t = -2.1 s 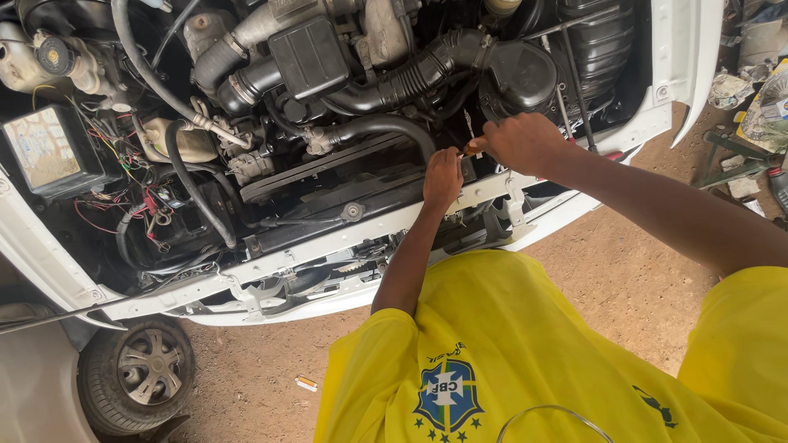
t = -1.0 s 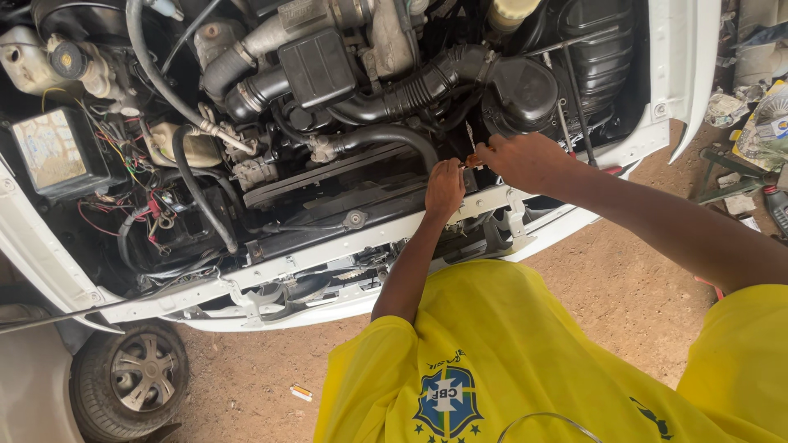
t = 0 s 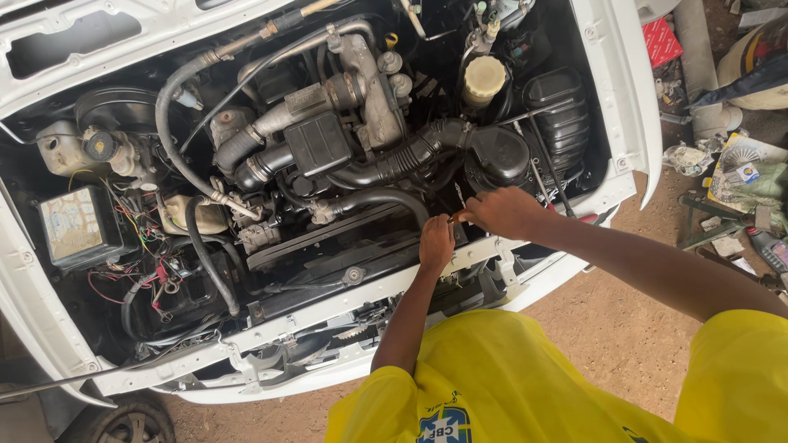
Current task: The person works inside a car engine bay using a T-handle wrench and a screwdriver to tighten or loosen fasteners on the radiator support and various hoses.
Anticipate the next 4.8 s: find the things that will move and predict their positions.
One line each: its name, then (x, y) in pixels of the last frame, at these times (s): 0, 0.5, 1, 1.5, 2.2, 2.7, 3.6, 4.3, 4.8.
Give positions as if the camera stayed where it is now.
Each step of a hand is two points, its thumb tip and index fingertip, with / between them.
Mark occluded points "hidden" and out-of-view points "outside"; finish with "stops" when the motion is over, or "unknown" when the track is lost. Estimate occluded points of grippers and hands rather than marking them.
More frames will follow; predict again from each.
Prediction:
orange-handled screwdriver: (457, 218) (458, 221) (458, 219) (459, 214) (379, 193) (349, 178) (345, 187) (330, 192) (329, 198)
left hand: (450, 225)/(447, 220) (450, 225)/(446, 220) (449, 224)/(446, 219) (449, 223)/(445, 219) (385, 203)/(380, 199) (359, 194)/(355, 194) (356, 198)/(351, 193) stops
right hand: (471, 224)/(479, 212) (477, 221)/(465, 205) (471, 219)/(486, 205) (474, 220)/(489, 202) (385, 189)/(373, 182) (355, 168)/(337, 166) (342, 184)/(341, 173) (338, 192)/(326, 181) (327, 196)/(333, 184)

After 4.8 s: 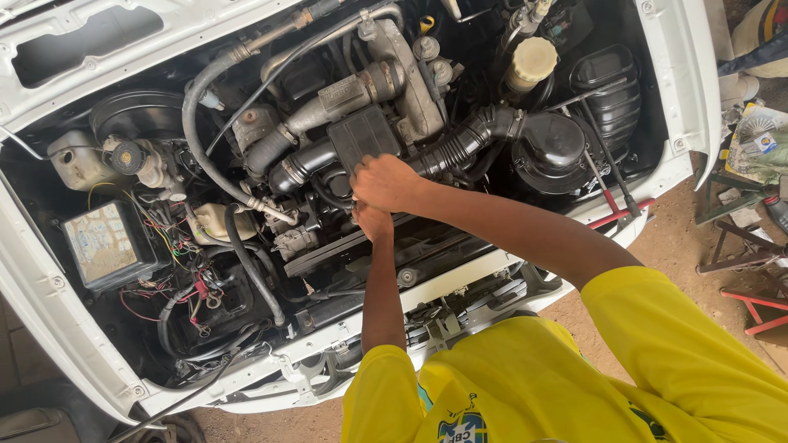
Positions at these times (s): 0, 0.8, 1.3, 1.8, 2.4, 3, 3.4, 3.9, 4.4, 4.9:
right hand: (366, 197)/(372, 184) (369, 193)/(363, 181) (371, 199)/(363, 192) (364, 196)/(377, 182) (368, 207)/(364, 198) (367, 197)/(360, 191) (370, 194)/(360, 186) (372, 196)/(361, 185) (370, 197)/(378, 182) (374, 190)/(363, 179)

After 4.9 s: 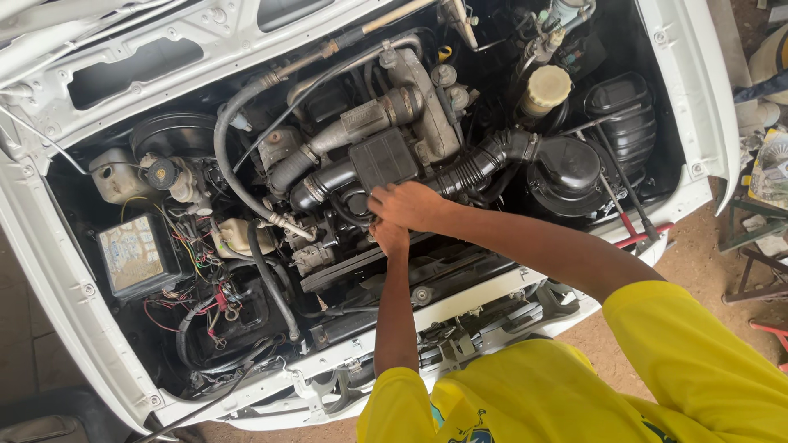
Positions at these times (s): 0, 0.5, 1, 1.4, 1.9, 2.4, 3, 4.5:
orange-handled screwdriver: hidden hidden hidden hidden hidden (406, 223) (440, 289) (534, 312)
left hand: (400, 213)/(395, 213) (397, 212)/(391, 207) (399, 214)/(394, 215) (400, 216)/(392, 212) (403, 220)/(395, 218) (407, 222)/(406, 216) (416, 267)/(408, 257) (400, 285)/(404, 280)
right hand: (392, 212)/(382, 201) (392, 223)/(384, 217) (392, 210)/(388, 202) (396, 218)/(391, 210) (394, 214)/(392, 204) (432, 242)/(412, 228) (471, 308)/(449, 293) (564, 316)/(567, 306)

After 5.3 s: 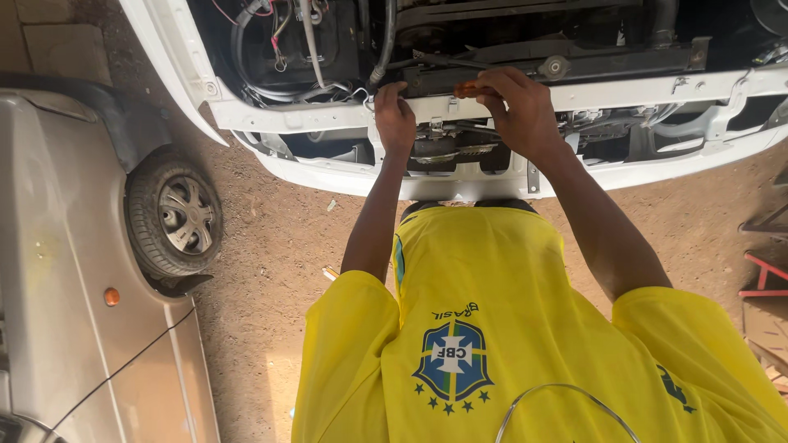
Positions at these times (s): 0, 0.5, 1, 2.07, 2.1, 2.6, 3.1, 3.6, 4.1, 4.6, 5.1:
orange-handled screwdriver: (462, 91) (446, 82) (432, 131) (362, 251) (359, 254) (302, 256) (238, 277) (216, 283) (235, 365) (362, 363) (562, 298)
left hand: (398, 102)/(403, 84) (386, 117)/(383, 101) (405, 128)/(401, 116) (345, 228)/(349, 218) (342, 229)/(346, 220) (287, 248)/(293, 241) (221, 260)/(221, 245) (180, 270)/(213, 285) (165, 407)/(192, 420) (347, 407)/(363, 414) (618, 298)/(605, 306)
right hand: (482, 98)/(483, 83) (467, 85)/(464, 72) (452, 148)/(450, 133) (377, 279)/(385, 266) (372, 284)/(381, 272) (297, 274)/(308, 259) (238, 304)/(252, 294) (233, 306)/(227, 314) (255, 407)/(261, 404) (346, 381)/(357, 375) (513, 303)/(524, 301)

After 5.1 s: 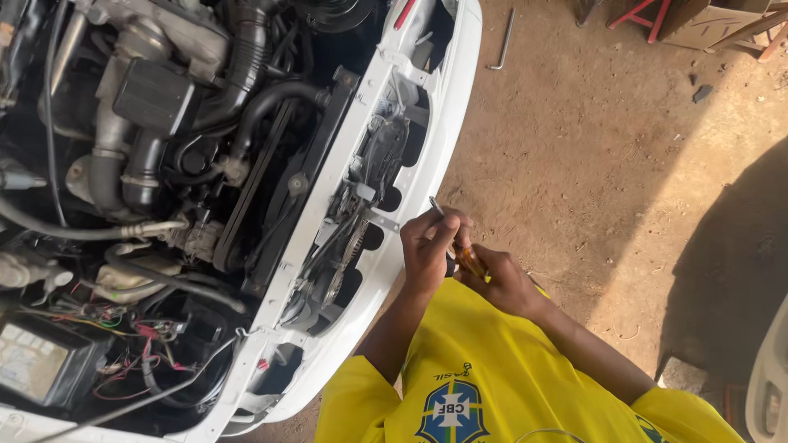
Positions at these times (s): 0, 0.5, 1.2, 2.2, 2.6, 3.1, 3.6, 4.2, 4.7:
orange-handled screwdriver: (459, 244) (466, 65) outside outside outside outside outside outside outside
left hand: (453, 217)/(465, 223) (454, 80)/(466, 65) outside outside outside outside outside outside outside
right hand: (459, 276)/(467, 265) (473, 138)/(478, 137) outside outside outside outside outside outside outside

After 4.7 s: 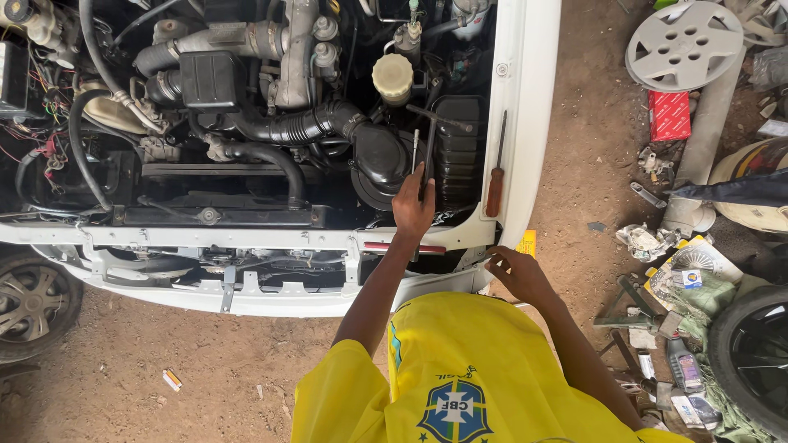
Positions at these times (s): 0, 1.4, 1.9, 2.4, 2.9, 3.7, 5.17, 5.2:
black T-handle wrench: (428, 160) (271, 412) (124, 378) (29, 295) (1, 240) outside outside outside
left hand: (431, 179)/(422, 162) (287, 404)/(287, 394) (166, 351)/(161, 338) (110, 270)/(103, 258) (79, 225)/(76, 210) (65, 233)/(63, 222) (65, 225)/(68, 231) (64, 226)/(68, 231)
right hand: (488, 266)/(491, 253) (276, 428)/(283, 413) (107, 401)/(111, 385) outside outside outside outside outside

